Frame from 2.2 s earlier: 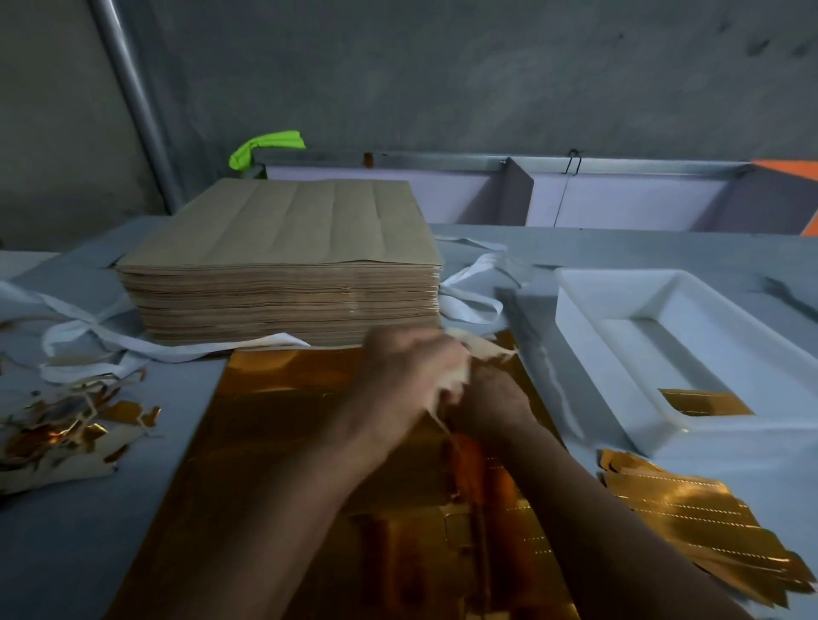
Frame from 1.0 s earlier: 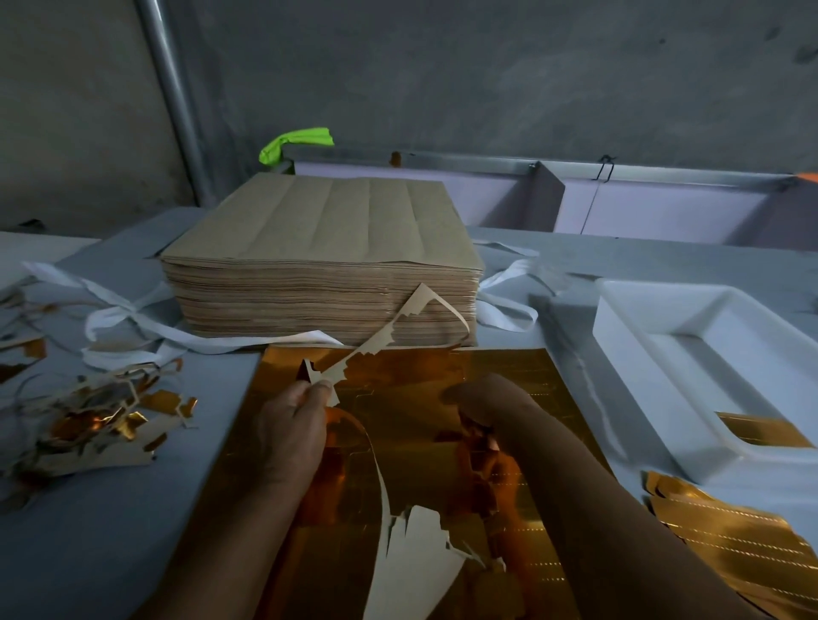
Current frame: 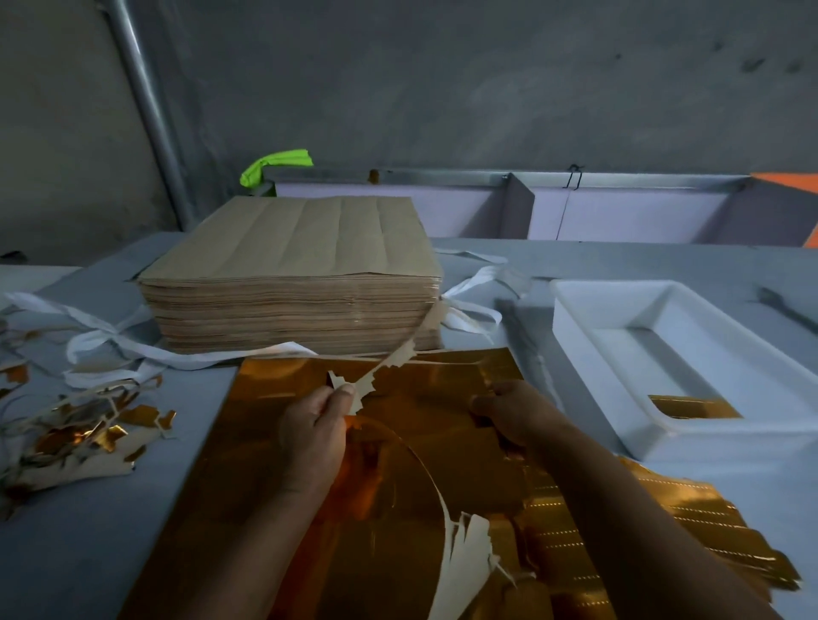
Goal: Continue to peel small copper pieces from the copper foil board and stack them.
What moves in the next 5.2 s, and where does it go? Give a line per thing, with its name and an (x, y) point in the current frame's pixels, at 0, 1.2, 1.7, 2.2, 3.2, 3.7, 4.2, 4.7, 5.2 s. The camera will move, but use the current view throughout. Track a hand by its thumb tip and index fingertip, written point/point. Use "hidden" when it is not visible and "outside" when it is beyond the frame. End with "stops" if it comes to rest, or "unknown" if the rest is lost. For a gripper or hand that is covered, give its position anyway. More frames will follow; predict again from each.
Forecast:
die-cut copper foil sheet: (428, 473) (415, 485) (417, 491) (413, 492) (414, 493) (411, 483) (406, 497) (402, 509) (411, 521)
jagged foil scrap strip: (442, 505) (450, 526) (467, 539) (447, 537) (450, 532) (432, 513) (466, 546) (468, 529) (469, 512)
bunch of copper foil pieces: hidden (491, 497) (494, 504) (487, 505) (488, 473) (517, 443) (512, 453) (487, 471) (489, 481)
left hand: (347, 384)/(356, 410) (418, 434)/(411, 392) (414, 435)/(405, 389) (408, 433)/(411, 401) (412, 439)/(411, 402) (414, 441)/(411, 401) (432, 448)/(412, 407) (411, 361)/(428, 407) (440, 389)/(433, 412)
right hand: (467, 396)/(469, 408) (519, 430)/(519, 446) (516, 418)/(514, 440) (507, 433)/(514, 455) (522, 435)/(513, 437) (556, 426)/(546, 447) (549, 424)/(523, 435) (530, 425)/(508, 430) (529, 435)/(515, 451)

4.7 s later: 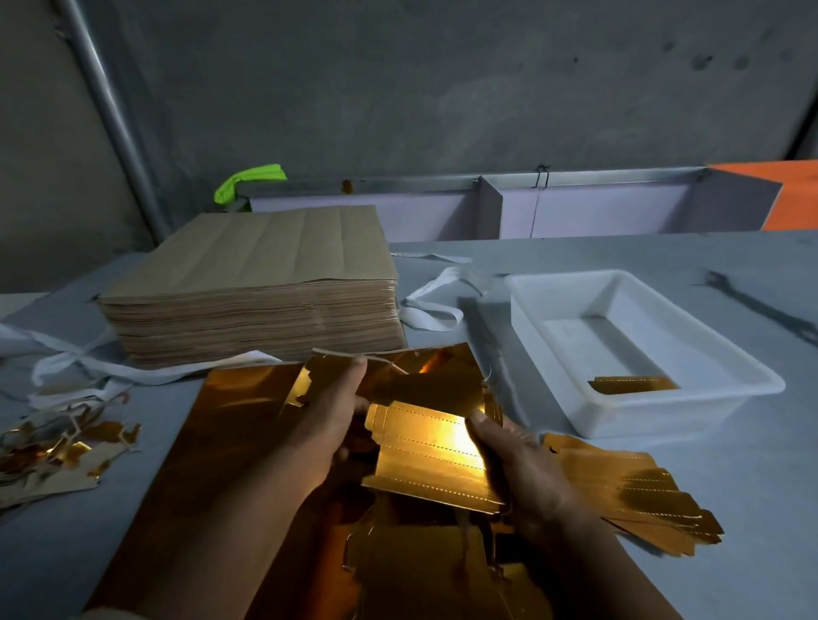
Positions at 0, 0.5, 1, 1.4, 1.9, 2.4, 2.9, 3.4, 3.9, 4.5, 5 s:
die-cut copper foil sheet: (371, 505) (381, 517) (372, 499) (377, 483) stops
jagged foil scrap strip: (421, 512) (422, 496) stops
bunch of copper foil pieces: (432, 456) (434, 465) (443, 448) (440, 446) (418, 388) (369, 376) (297, 374) (314, 369) (326, 373) stops
left hand: (360, 359)/(380, 402) (392, 384)/(388, 407) (334, 364)/(319, 374) (406, 437)/(403, 432) (392, 402)/(382, 392) (350, 389)/(326, 373) (295, 374)/(333, 382) (305, 368)/(350, 387) (317, 369)/(354, 388) (318, 370)/(353, 389) (323, 374)/(355, 390)
right hand: (470, 411)/(451, 417) (469, 420)/(459, 436) (481, 412)/(468, 412) (480, 405)/(467, 410) (465, 416)/(464, 448) (482, 407)/(450, 442) (458, 386)/(468, 415) (433, 395)/(469, 400) (439, 396)/(462, 396) (419, 400)/(450, 389) (418, 410)/(444, 398)

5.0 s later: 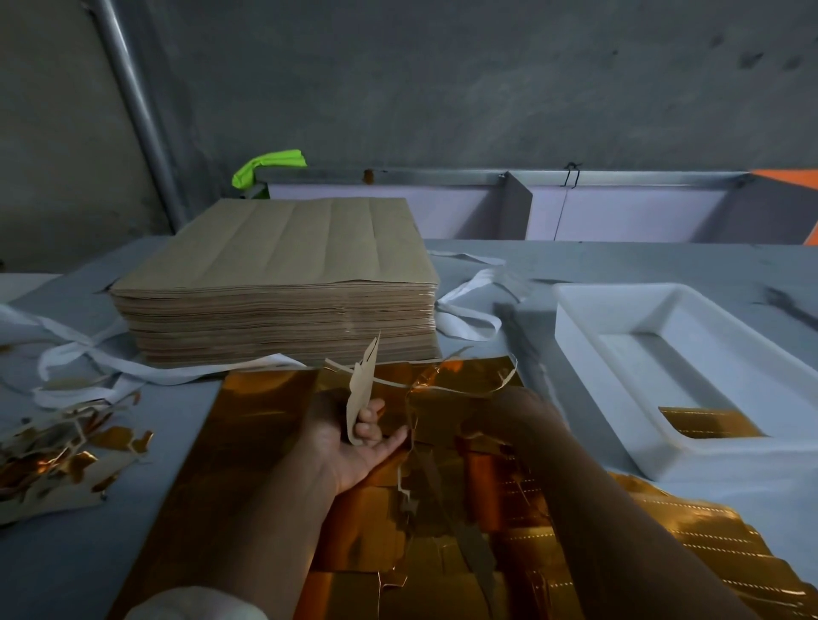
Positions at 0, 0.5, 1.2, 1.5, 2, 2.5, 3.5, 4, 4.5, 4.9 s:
die-cut copper foil sheet: (406, 504) (406, 504) (406, 504) (410, 496) (411, 497) (411, 509) (469, 593) stops
jagged foil scrap strip: (473, 543) (473, 543) (473, 543) (464, 528) (461, 534) (473, 558) stops
bunch of copper foil pieces: (362, 390) (367, 389) (346, 384) (374, 375) (366, 405) (419, 403) (429, 434) (461, 458) (446, 378) (479, 401)
left hand: (355, 388)/(388, 407) (355, 382)/(389, 405) (339, 375)/(390, 399) (386, 350)/(409, 364) (364, 386)/(401, 411) (401, 387)/(431, 370) (386, 404)/(392, 386) (421, 411)/(428, 405) (398, 360)/(387, 334) (439, 400)/(427, 340)
right hand: (458, 433)/(484, 419) (499, 404)/(506, 409) (522, 399)/(527, 398) (517, 406)/(520, 406) (532, 415)/(533, 423) (493, 419)/(500, 418) (498, 418)/(501, 429) (516, 406)/(521, 430) (547, 394)/(537, 406) (544, 431)/(538, 439)

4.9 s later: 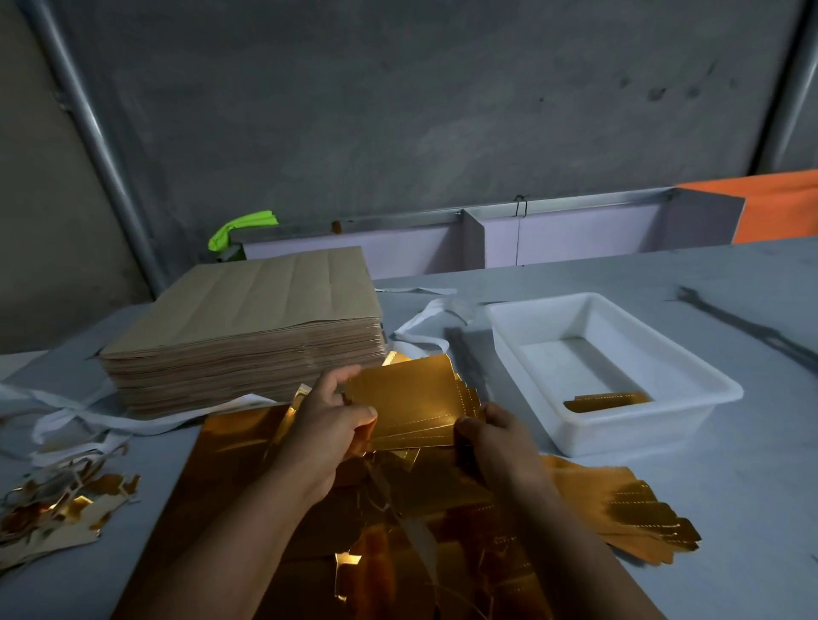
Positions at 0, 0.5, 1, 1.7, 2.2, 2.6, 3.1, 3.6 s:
bunch of copper foil pieces: (406, 404) (429, 434) (435, 449) (444, 428) (439, 412) (444, 416) stops
left hand: (374, 408)/(361, 361) (394, 432)/(403, 416) (446, 448)/(436, 409) (435, 437)/(431, 423) (405, 432)/(404, 400) (397, 420)/(408, 395) (403, 438)/(405, 392) (397, 438)/(399, 396)
right hand: (459, 421)/(455, 428) (470, 381)/(469, 389) (473, 375)/(449, 393) (480, 368)/(470, 381) (479, 368)/(477, 380) (490, 385)/(478, 406) (491, 389)/(480, 409) (482, 393)/(475, 415)

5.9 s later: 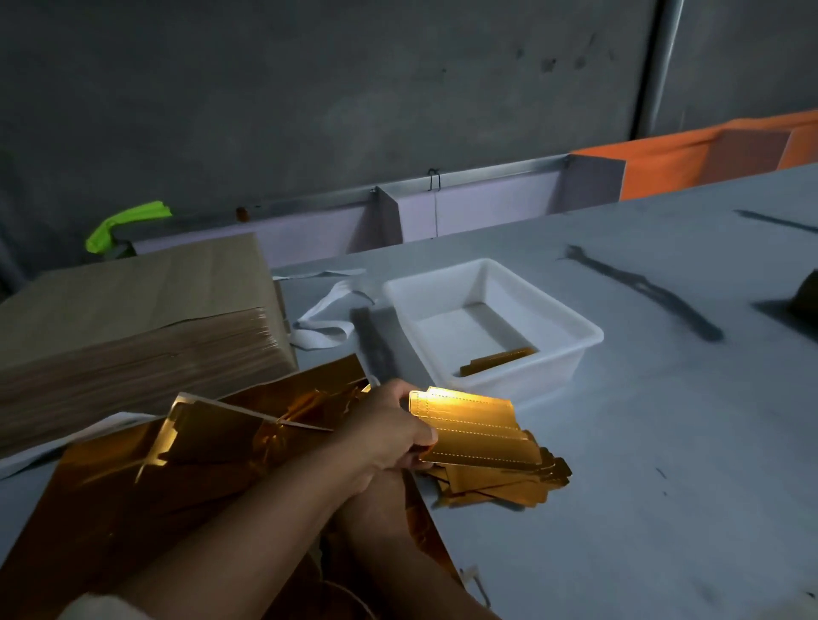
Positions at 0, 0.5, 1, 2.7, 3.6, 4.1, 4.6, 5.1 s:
die-cut copper foil sheet: (243, 454) (243, 454) (243, 454) (186, 598) (174, 607) (178, 568) (132, 512) (131, 490)
bunch of copper foil pieces: (473, 431) (501, 448) (500, 460) stops
bunch of copper foil pieces: hidden hidden hidden outside (322, 580) (331, 544) (324, 522) (326, 514)
left hand: (435, 435)/(430, 396) (470, 435)/(452, 406) (265, 422)/(273, 403) (199, 506)/(198, 484) (238, 567)/(241, 553) (253, 524)/(260, 453) (282, 529)/(249, 506) (243, 536)/(245, 521)

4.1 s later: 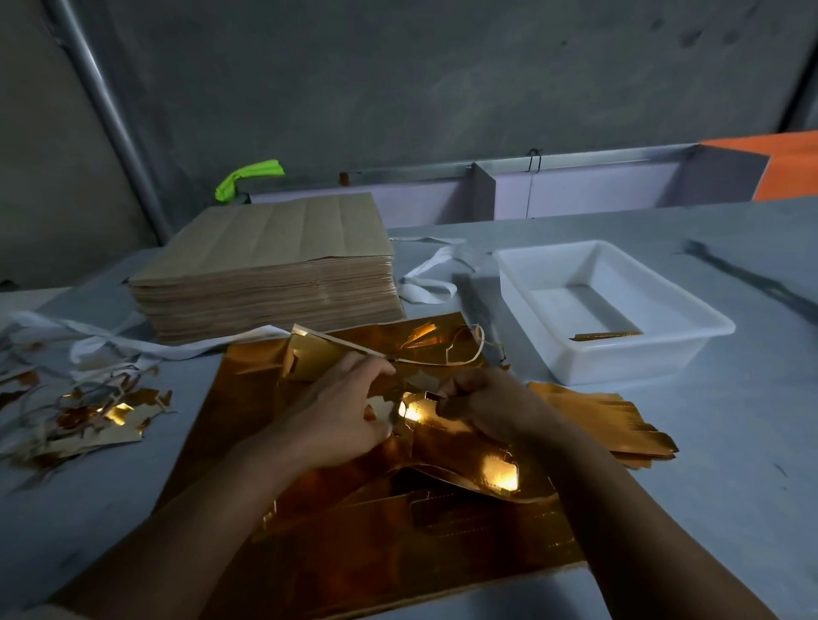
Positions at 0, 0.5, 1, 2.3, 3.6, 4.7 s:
die-cut copper foil sheet: (358, 428) (337, 378) (328, 365) (316, 344) stops
bunch of copper foil pieces: (460, 447) (454, 429) (455, 425) (390, 367) (401, 425) (408, 373)
left hand: (394, 420)/(402, 367) (429, 423)/(403, 400) (385, 428)/(392, 414) (370, 356)/(356, 359) (363, 365)/(369, 363) (336, 380)/(365, 373)
right hand: (438, 403)/(437, 408) (448, 374)/(447, 384) (454, 376)/(453, 384) (423, 445)/(424, 426) (435, 430)/(433, 429) (435, 401)/(439, 392)

